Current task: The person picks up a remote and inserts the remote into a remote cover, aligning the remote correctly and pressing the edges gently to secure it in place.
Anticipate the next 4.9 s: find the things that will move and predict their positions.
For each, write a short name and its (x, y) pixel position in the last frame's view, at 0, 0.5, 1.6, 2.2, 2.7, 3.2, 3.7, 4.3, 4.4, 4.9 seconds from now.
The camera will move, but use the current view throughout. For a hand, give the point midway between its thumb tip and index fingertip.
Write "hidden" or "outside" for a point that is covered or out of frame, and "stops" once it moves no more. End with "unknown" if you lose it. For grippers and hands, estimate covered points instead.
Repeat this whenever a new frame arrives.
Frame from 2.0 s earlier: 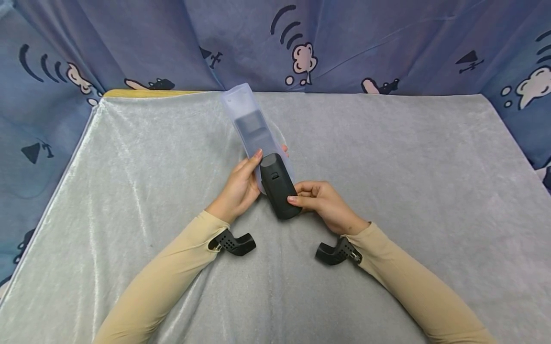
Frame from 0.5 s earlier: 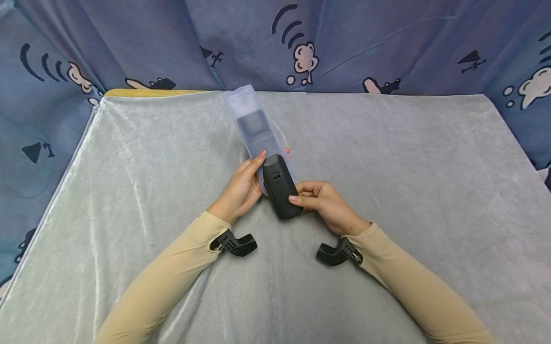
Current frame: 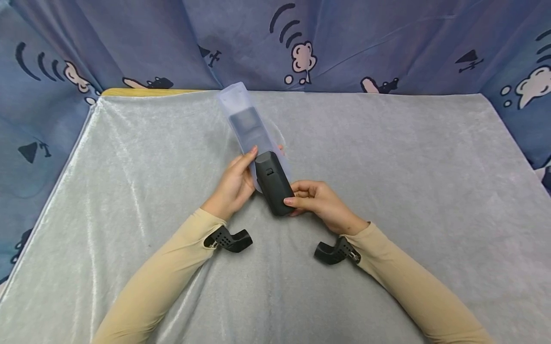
black remote control: (263, 161) (264, 161) (265, 159) (265, 159) (266, 159) (265, 156) (258, 150) stops
left hand: (272, 145) (273, 147) (277, 149) (279, 151) (280, 153) (275, 151) (269, 147) (272, 147) stops

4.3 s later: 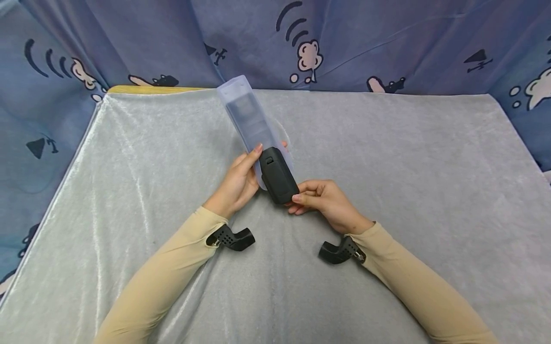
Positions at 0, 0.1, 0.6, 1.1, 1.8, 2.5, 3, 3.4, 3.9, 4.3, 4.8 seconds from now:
translucent silicone remote cover: (256, 133) (256, 133) (256, 132) (258, 133) (262, 136) (265, 138) (266, 138) (267, 138) (267, 141) (269, 141) (265, 147)
left hand: (277, 146) (278, 146) (280, 144) (282, 144) (286, 149) (289, 152) (290, 153) (292, 154) (293, 156) (295, 157) (294, 162)
right hand: (299, 198) (299, 198) (300, 197) (300, 197) (300, 196) (300, 196) (300, 195) (301, 194) (301, 193) (301, 193) (310, 184)

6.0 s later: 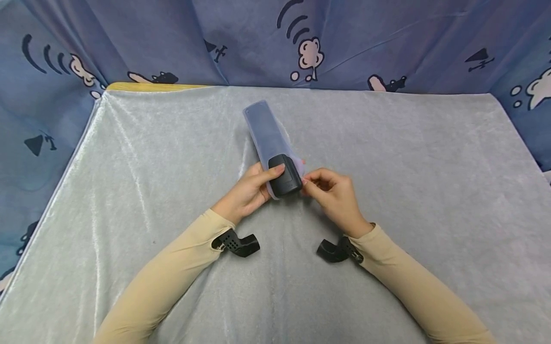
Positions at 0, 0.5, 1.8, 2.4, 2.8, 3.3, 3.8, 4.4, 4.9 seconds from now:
black remote control: (272, 151) (268, 151) (292, 153) (306, 145) (307, 145) (309, 144) (308, 145) (315, 142) (315, 142)
translucent silicone remote cover: (271, 149) (268, 150) (292, 152) (306, 144) (307, 144) (309, 142) (308, 144) (315, 141) (315, 140)
left hand: (297, 161) (292, 161) (302, 186) (290, 188) (298, 189) stops
right hand: (311, 183) (306, 191) (304, 147) (319, 137) (321, 136) (323, 137) (320, 137) (329, 132) (327, 131)

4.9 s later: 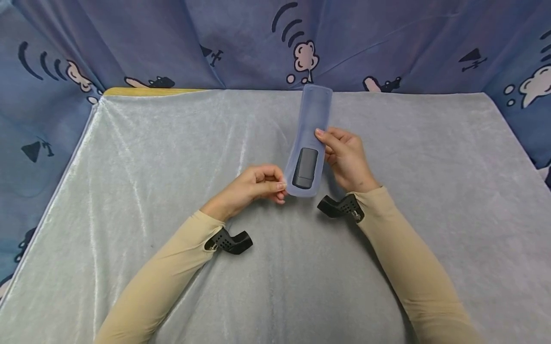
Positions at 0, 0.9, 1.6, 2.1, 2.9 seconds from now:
black remote control: (311, 143) (289, 152) (285, 153) (278, 155) (282, 158)
translucent silicone remote cover: (311, 141) (289, 150) (286, 152) (277, 155) (282, 158)
left hand: (294, 187) (287, 160) stops
right hand: (323, 132) (306, 144) (302, 146) (298, 151) (304, 158)

